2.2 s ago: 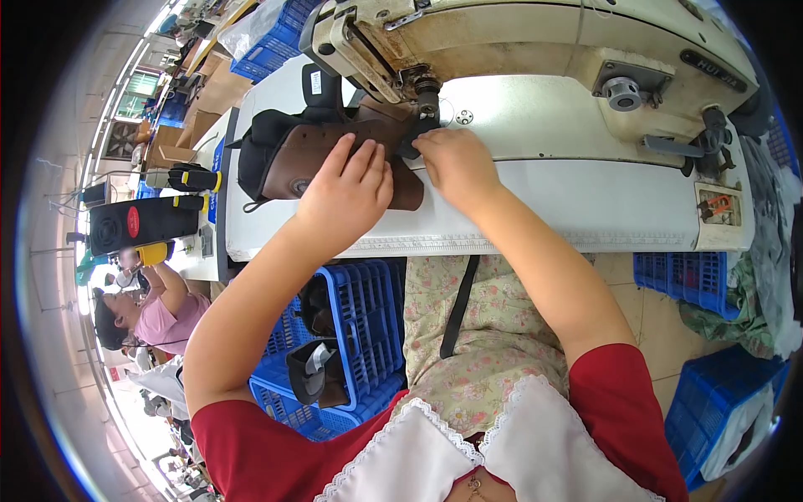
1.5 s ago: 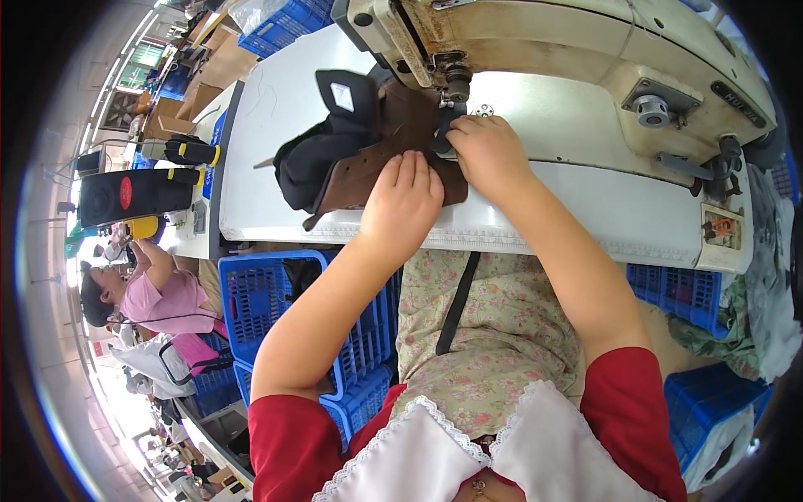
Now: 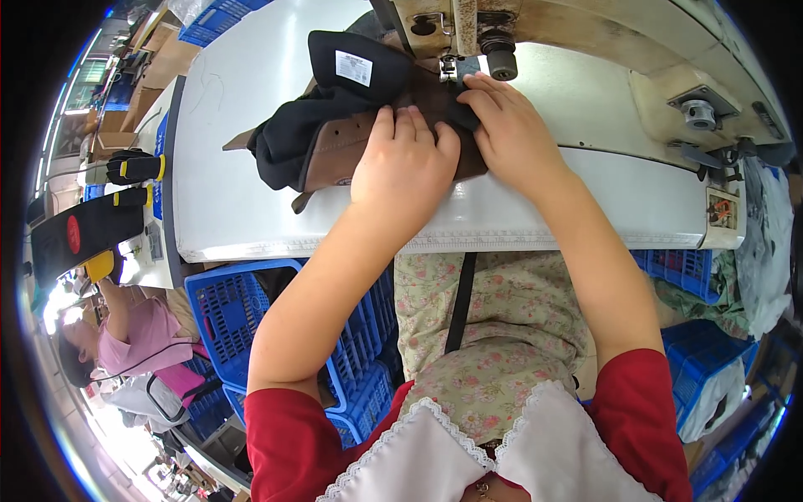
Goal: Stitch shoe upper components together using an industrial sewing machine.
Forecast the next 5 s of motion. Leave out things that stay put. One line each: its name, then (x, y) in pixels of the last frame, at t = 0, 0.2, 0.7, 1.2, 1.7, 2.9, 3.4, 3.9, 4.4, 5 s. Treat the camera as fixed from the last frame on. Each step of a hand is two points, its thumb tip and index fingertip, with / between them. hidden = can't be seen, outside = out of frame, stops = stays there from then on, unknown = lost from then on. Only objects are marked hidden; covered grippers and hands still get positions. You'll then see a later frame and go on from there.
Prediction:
left hand: (428, 153)/(432, 126) (431, 153)/(432, 126) (436, 156)/(436, 126) (444, 161)/(441, 130) (440, 161)/(443, 129) (440, 161)/(444, 129) (422, 168)/(439, 135) (423, 169)/(444, 137) unknown

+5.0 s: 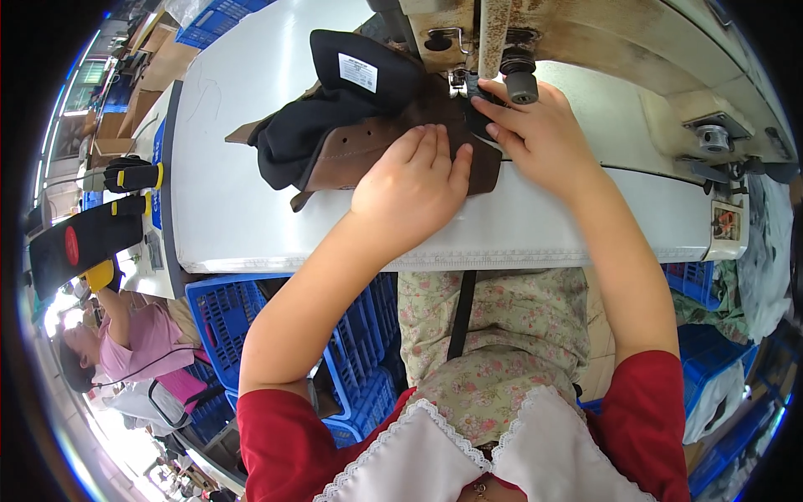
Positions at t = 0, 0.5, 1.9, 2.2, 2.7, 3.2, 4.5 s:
brown leather shoe upper with black lining: (379, 125) (379, 113) (362, 89) (364, 87) (364, 80) (359, 72) (358, 74)
left hand: (440, 180)/(459, 147) (445, 166)/(459, 133) (424, 147)/(443, 113) (422, 148)/(447, 116) (421, 142)/(447, 112) (416, 138)/(454, 110) (461, 136)/(453, 108)
right hand: (495, 128)/(479, 105) (492, 118)/(479, 96) (476, 101)/(472, 88) (478, 103)/(471, 89) (490, 103)/(470, 88) (508, 104)/(476, 91) (502, 110)/(472, 98)

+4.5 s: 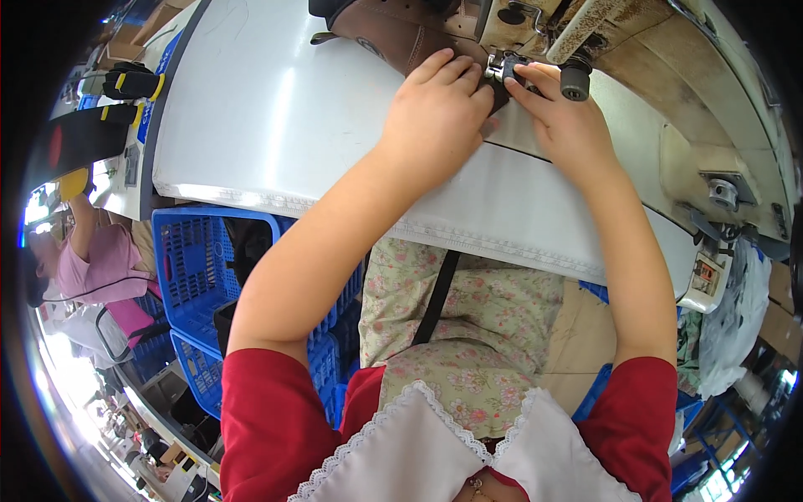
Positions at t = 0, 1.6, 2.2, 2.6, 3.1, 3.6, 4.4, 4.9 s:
brown leather shoe upper with black lining: (404, 28) (438, 27) (458, 23) (457, 18) (457, 13) (451, 10) (441, 6) (435, 0)
left hand: (487, 117)/(487, 89) (469, 99)/(483, 86) (464, 93)/(483, 72) (465, 87)/(483, 75) (462, 85)/(483, 72) (456, 85)/(486, 70) (453, 85)/(479, 73) (455, 86)/(478, 76)

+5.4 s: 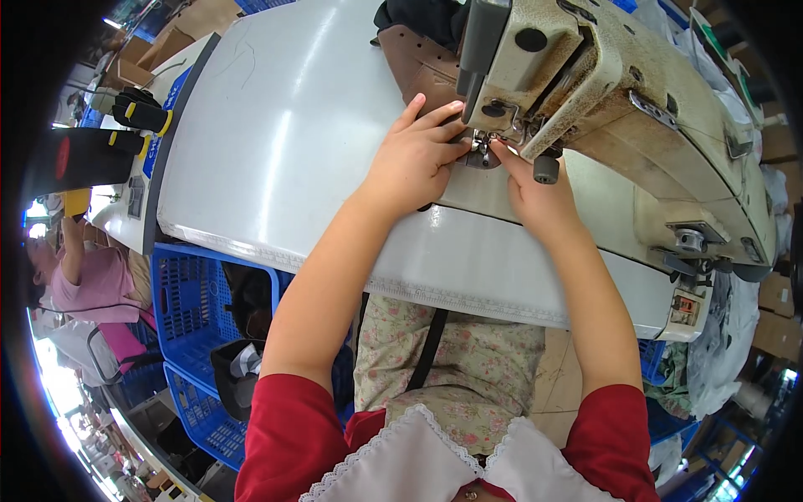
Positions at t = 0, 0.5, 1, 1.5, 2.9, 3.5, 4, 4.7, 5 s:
brown leather shoe upper with black lining: (427, 69) (427, 65) (395, 64) (427, 135) (355, 119) (364, 102) (343, 109) (302, 111) (300, 111)
orange thread snips: (685, 309) (685, 309) (685, 309) (685, 309) (661, 323) (451, 170) (544, 231) (410, 169) (409, 160)
left hand: (443, 158)/(466, 146) (449, 155)/(469, 143) (409, 143)/(448, 125) (422, 132)/(441, 124) (416, 159)/(422, 124) (449, 174)/(455, 130) (386, 178)/(400, 139) (325, 192)/(346, 147) (322, 190)/(340, 145)
right hand: (510, 170)/(495, 147) (511, 167)/(496, 147) (756, 268)/(760, 251) (737, 262)/(737, 258) (682, 308)/(678, 302) (422, 151)/(546, 99) (517, 203)/(525, 165) (427, 183)/(411, 153) (424, 177)/(409, 147)

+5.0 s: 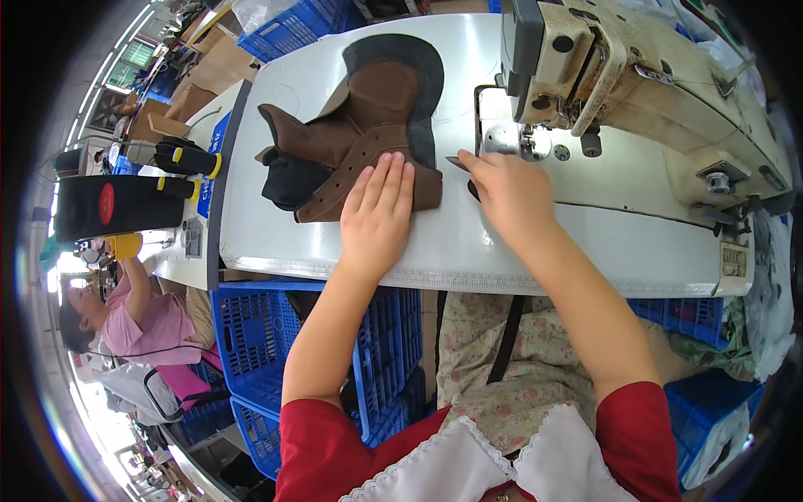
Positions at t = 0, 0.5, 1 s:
brown leather shoe upper with black lining: (360, 136) (298, 269) (398, 383)
orange thread snips: (465, 167) (582, 247) (450, 262)
left hand: (391, 205)/(404, 161) (227, 324)/(210, 233) (320, 362)/(354, 297)
right hand: (482, 180)/(465, 155) (484, 259)/(472, 225) (431, 327)/(423, 278)

